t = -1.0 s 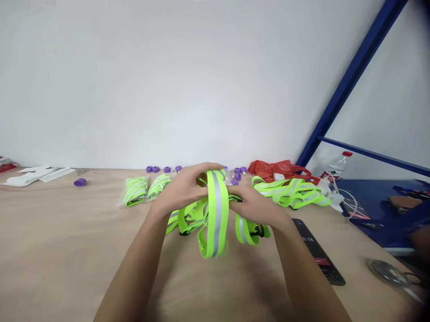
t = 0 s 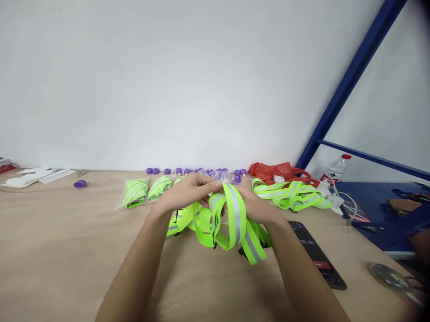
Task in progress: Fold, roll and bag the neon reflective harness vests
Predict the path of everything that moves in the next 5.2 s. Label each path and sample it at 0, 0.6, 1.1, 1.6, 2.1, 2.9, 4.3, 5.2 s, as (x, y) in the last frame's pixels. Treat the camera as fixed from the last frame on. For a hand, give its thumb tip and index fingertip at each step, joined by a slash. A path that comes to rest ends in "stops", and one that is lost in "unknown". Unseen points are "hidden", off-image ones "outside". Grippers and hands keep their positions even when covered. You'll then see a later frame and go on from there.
neon reflective harness vest: (218, 222) (229, 201) (228, 220) (219, 217) (215, 194) (212, 195) (227, 214) (223, 224)
left hand: (224, 188)/(225, 198) (222, 196)/(237, 189) (216, 205)/(234, 186) (211, 193)/(223, 182) (189, 173)/(199, 166) (188, 174)/(195, 168) (218, 189)/(201, 206) (220, 184)/(211, 194)
right hand: (221, 205)/(210, 198) (216, 193)/(214, 176) (208, 202)/(202, 193) (219, 197)/(219, 204) (232, 183)/(224, 176) unknown

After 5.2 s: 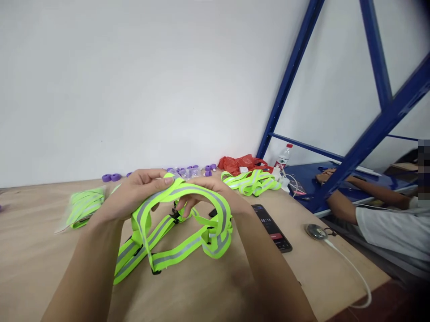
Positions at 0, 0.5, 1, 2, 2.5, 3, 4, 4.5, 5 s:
neon reflective harness vest: (181, 224) (179, 221) (182, 206) (145, 204) (145, 205) (145, 220) (129, 207) (165, 197) (175, 232)
left hand: (178, 183)/(171, 195) (190, 181)/(189, 189) (84, 167)/(96, 158) outside unknown
right hand: (191, 193)/(179, 198) (188, 193)/(190, 198) (226, 153)/(223, 165) (208, 175)/(200, 169) (213, 183)/(211, 181) (194, 189)/(205, 203) (178, 189)/(180, 202) (230, 169)/(221, 170) (219, 189)/(218, 196)

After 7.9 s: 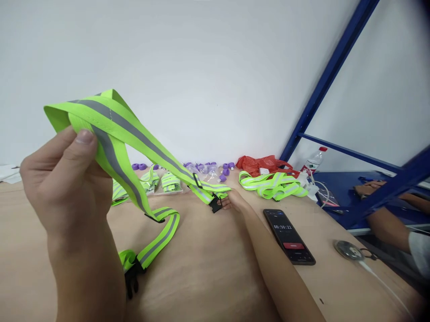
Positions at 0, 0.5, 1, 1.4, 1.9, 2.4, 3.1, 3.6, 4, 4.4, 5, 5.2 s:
neon reflective harness vest: (138, 152) (134, 158) (149, 177) (169, 187) (172, 193) (181, 222) (199, 202) (197, 218) (193, 218) (194, 215) (205, 213) (198, 212)
left hand: (105, 136)/(97, 160) (90, 130)/(97, 139) (110, 129)/(129, 145) (121, 135)/(135, 158) (138, 144)/(155, 145) (166, 143)/(177, 137) (201, 176)/(204, 169) (197, 189)/(177, 196) (194, 187)/(181, 199) (193, 176)/(189, 175) (205, 182)/(202, 173) (200, 167)/(202, 161)

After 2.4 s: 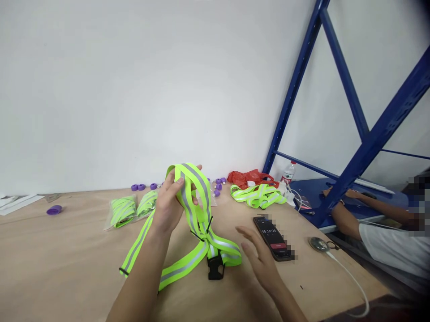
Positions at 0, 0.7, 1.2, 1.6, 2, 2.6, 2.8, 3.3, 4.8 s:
neon reflective harness vest: (198, 224) (203, 212) (204, 224) (203, 222) (204, 220) (211, 218) (206, 218) (204, 219) (209, 201)
left hand: (186, 174)/(189, 168) (207, 193)/(207, 187) (202, 203)/(189, 209) (201, 201)/(192, 211) (201, 194)/(198, 193) (208, 197)/(205, 190) (204, 186)/(205, 182) (208, 192)/(206, 196) (170, 241)/(170, 243)
right hand: (242, 240)/(236, 228) (207, 193)/(202, 184) (201, 201)/(197, 186) (201, 202)/(196, 190) (208, 200)/(199, 190) (220, 191)/(207, 188) (212, 189)/(218, 169) (201, 199)/(202, 193) (217, 136)/(222, 131)

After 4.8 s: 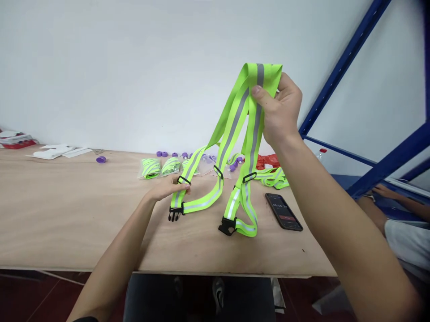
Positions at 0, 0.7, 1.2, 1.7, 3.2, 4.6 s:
neon reflective harness vest: (232, 152) (226, 165) (233, 183) (239, 188) (219, 183) (230, 189)
left hand: (193, 186)/(191, 190) (168, 181)/(166, 187) (232, 143)/(230, 153) (242, 145)/(238, 154) (196, 122)/(201, 126) (237, 155)/(233, 162)
right hand: (252, 83)/(258, 78) (253, 109)/(256, 106) (230, 132)/(234, 132) (237, 137)/(231, 133) (233, 166)/(229, 167) (243, 147)/(248, 162)

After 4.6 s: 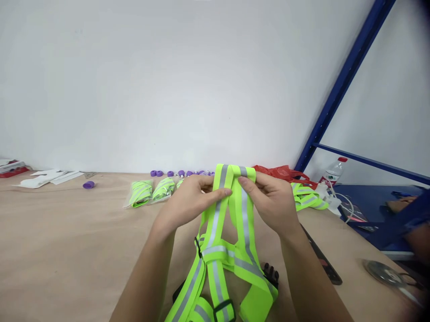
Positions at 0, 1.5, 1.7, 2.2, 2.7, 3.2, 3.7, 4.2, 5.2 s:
neon reflective harness vest: (225, 246) (227, 217) (218, 230) (208, 224) (208, 218) (225, 206) (209, 218) (209, 253) (212, 249)
left hand: (233, 189)/(228, 196) (198, 171)/(200, 146) (198, 164)/(197, 147) (185, 156)/(177, 142) (179, 154)/(173, 139) (136, 154)/(149, 133) unknown
right hand: (241, 177)/(249, 197) (248, 176)/(264, 142) (230, 185)/(224, 166) (229, 201)/(221, 206) (239, 218)/(233, 222) (304, 130)/(293, 149) (361, 86)/(397, 123) (231, 203)/(240, 204) (282, 276)/(288, 281)

